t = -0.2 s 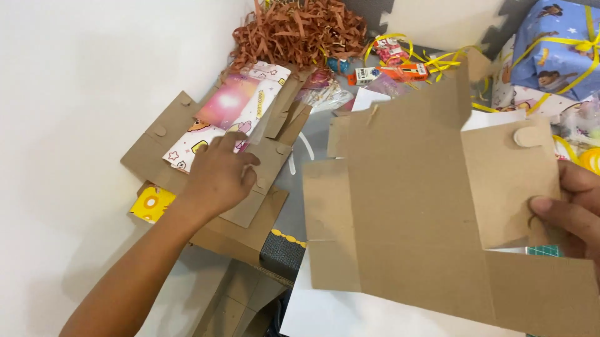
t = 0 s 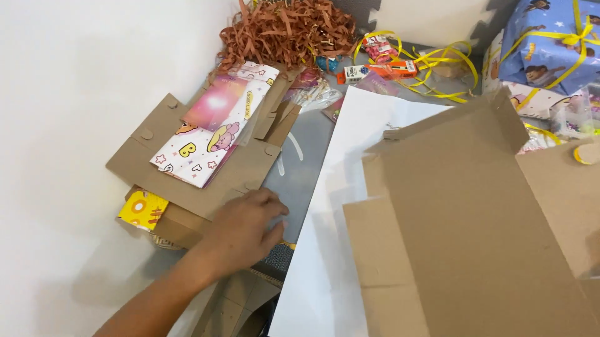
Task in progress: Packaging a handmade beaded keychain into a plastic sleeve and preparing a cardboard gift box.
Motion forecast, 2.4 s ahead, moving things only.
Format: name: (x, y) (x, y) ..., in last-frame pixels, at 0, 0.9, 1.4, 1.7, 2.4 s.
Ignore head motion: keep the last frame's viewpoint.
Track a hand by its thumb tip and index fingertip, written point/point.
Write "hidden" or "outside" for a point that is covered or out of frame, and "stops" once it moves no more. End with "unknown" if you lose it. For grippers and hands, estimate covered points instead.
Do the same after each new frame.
flat unfolded brown cardboard box: (439, 228) (507, 268) (510, 261) (493, 257) (479, 251)
large white-backed bear-print wrapping paper sheet: (336, 206) (363, 220) (348, 192) (245, 158) (176, 147)
left hand: (281, 224)/(284, 214) (355, 170)/(322, 137) (311, 119)/(309, 95) (197, 69)/(177, 71) (263, 121)/(238, 103)

